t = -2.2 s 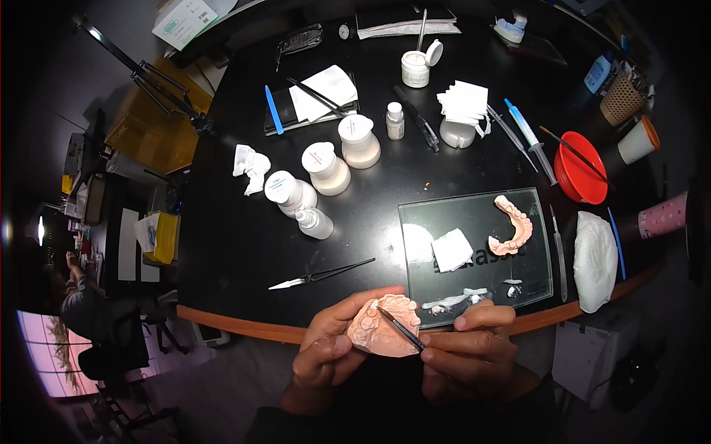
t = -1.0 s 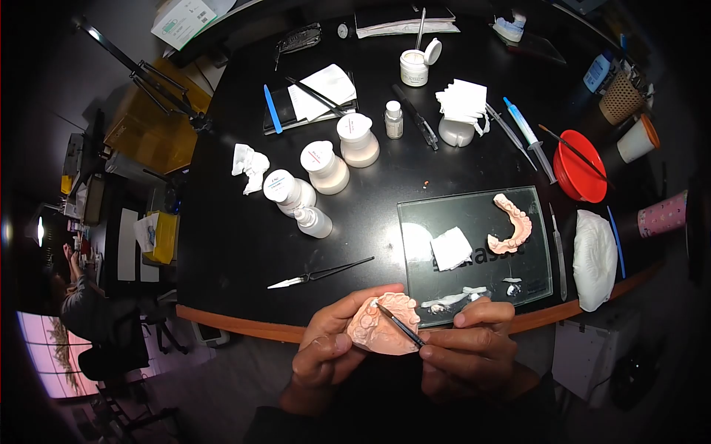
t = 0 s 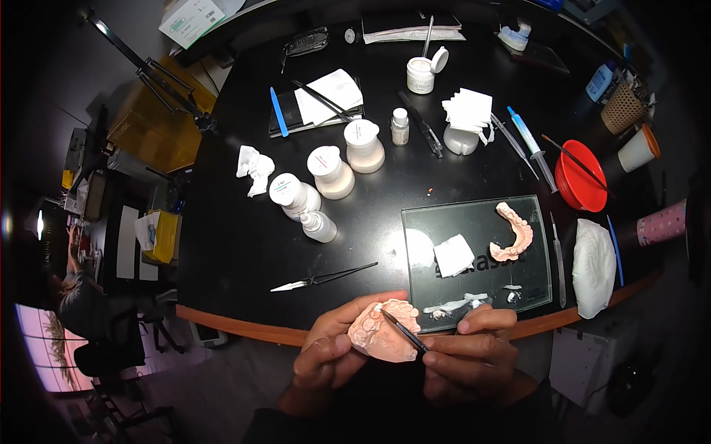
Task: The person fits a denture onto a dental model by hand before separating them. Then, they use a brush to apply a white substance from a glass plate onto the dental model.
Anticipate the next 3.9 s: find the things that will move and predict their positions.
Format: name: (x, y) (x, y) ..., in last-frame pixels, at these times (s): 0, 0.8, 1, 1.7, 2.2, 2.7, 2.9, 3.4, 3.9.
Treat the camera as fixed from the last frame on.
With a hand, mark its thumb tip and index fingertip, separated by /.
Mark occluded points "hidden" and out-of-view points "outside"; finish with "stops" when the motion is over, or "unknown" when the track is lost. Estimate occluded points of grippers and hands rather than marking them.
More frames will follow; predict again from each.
fine brush with reddish-brown handle: (419, 346) (419, 347) (418, 347) (420, 346) (421, 345) (419, 348) (419, 348) (419, 348) (642, 251)
right hand: (417, 378)/(422, 362) (420, 369)/(420, 363) (419, 367)/(419, 363) (422, 367)/(422, 360) (418, 371)/(422, 360) (420, 369)/(421, 363) (418, 370)/(421, 363) (421, 370)/(423, 363) (626, 225)/(629, 219)

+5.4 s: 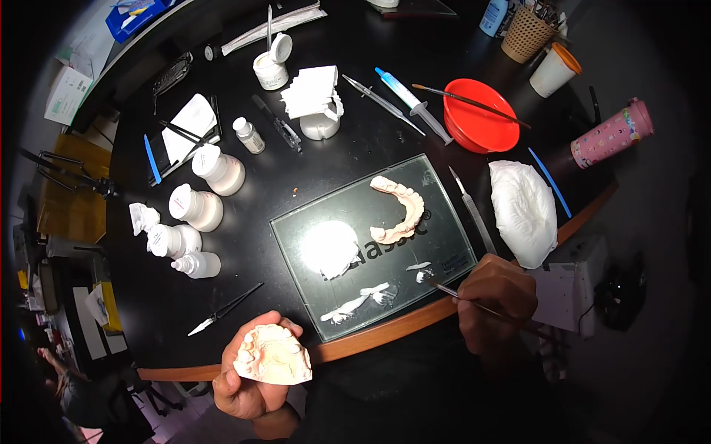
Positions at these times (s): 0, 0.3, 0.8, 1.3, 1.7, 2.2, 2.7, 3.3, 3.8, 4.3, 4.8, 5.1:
peach plaster dental model with full base: (273, 355) (274, 357) (274, 358) (274, 358) (274, 358) (275, 355) (280, 351) (287, 327) (277, 331) stops
fine brush with reddish-brown handle: (491, 312) (486, 313) (492, 313) (485, 314) (484, 313) (483, 314) (377, 351) (332, 354) (328, 376) (335, 370) stops
left hand: (218, 379)/(267, 310) (220, 383)/(268, 312) (220, 383)/(267, 312) (221, 380)/(266, 311) (221, 380)/(266, 312) (220, 380)/(271, 309) (236, 376)/(277, 308) (321, 355)/(248, 308) (311, 340)/(252, 333) (312, 341)/(262, 336) stops
right hand: (462, 298)/(467, 296) (454, 301)/(459, 298) (462, 301)/(466, 298) (458, 301)/(462, 297) (457, 302)/(460, 298) (454, 300)/(460, 297) (393, 366)/(391, 354) (338, 369)/(338, 354) (331, 386)/(331, 373) (333, 374)/(338, 375) stops

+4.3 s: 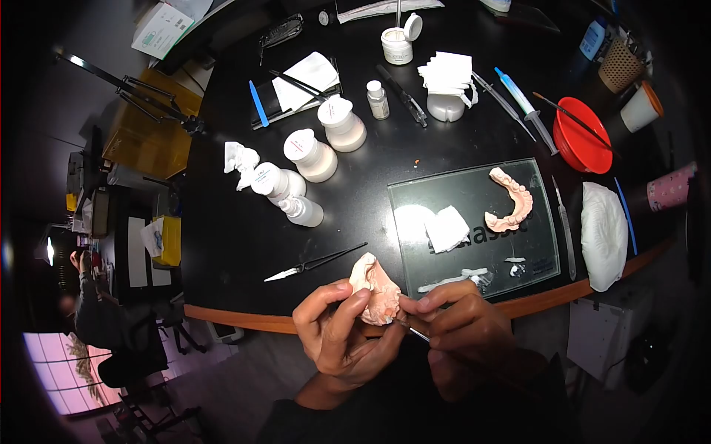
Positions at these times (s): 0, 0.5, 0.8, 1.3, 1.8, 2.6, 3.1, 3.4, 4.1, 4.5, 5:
left hand: (401, 311)/(366, 293) (400, 311)/(369, 290) (400, 311)/(366, 290) (398, 308)/(367, 292) (401, 310)/(366, 293) (405, 310)/(366, 293) (398, 306)/(369, 293) (397, 308)/(370, 294) (397, 307)/(368, 295) (410, 310)/(356, 302) (404, 308)/(354, 307)

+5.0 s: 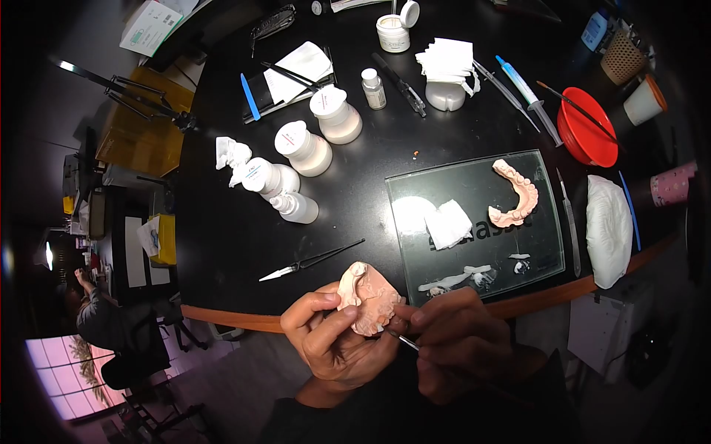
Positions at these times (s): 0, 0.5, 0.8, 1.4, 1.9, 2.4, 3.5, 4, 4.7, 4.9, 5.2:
fine brush with reddish-brown handle: (422, 351) (424, 351) (423, 351) (423, 351) (423, 351) (477, 329) (565, 318) (563, 320) (459, 351) (423, 354) (418, 352)
left hand: (404, 308)/(351, 310) (411, 313)/(346, 312) (410, 313)/(345, 312) (411, 313)/(345, 313) (413, 314)/(345, 313) (405, 314)/(333, 292) (403, 319)/(331, 292) (403, 319)/(332, 293) (403, 310)/(341, 278) (403, 309)/(344, 282) (413, 314)/(339, 279)
right hand: (415, 356)/(429, 356) (417, 354)/(432, 356) (414, 353)/(429, 355) (416, 353)/(431, 356) (415, 352)/(430, 355) (483, 334)/(492, 333) (546, 298)/(553, 298) (546, 298)/(552, 298) (459, 352)/(471, 348) (416, 358)/(426, 354) (409, 353)/(421, 352)

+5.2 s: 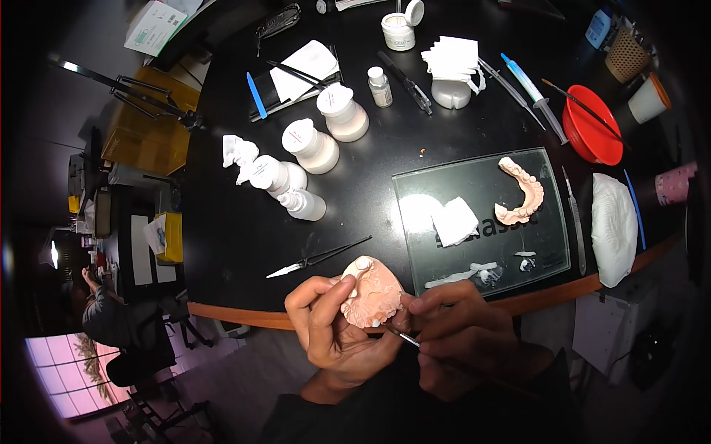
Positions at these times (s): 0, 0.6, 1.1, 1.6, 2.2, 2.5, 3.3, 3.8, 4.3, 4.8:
left hand: (420, 310)/(347, 276) (414, 309)/(346, 277) (412, 305)/(346, 277) (413, 307)/(347, 278) (404, 303)/(353, 280) (414, 308)/(348, 278) (414, 310)/(350, 281) (406, 307)/(355, 284) stops

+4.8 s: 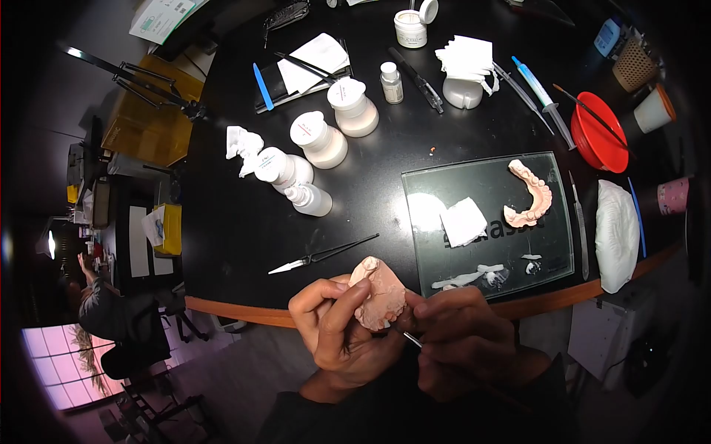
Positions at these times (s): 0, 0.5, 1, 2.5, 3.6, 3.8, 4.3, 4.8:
peach plaster dental model with full base: (379, 294) (379, 295) (382, 289) (375, 310) (370, 330) (359, 337) (374, 339) (380, 338)
fine brush with reddish-brown handle: (423, 347) (424, 348) (457, 341) (560, 252) (483, 339) (484, 346) stops
horseshoe-shaped denture arch cast: (541, 194) (541, 194) (541, 194) (544, 201) (430, 341) (394, 355) (396, 350) (400, 351)
left hand: (416, 307)/(363, 281) (416, 305)/(367, 285) (414, 307)/(364, 263) (390, 354)/(341, 276) (342, 377)/(361, 284) (335, 378)/(361, 284) (377, 382)/(370, 302) (388, 376)/(380, 308)
right hand: (417, 356)/(434, 352) (419, 355)/(433, 352) (447, 345)/(462, 339) (514, 228)/(558, 214) (399, 370)/(449, 334) (390, 384)/(439, 344) (394, 387)/(427, 333) (401, 387)/(428, 339)

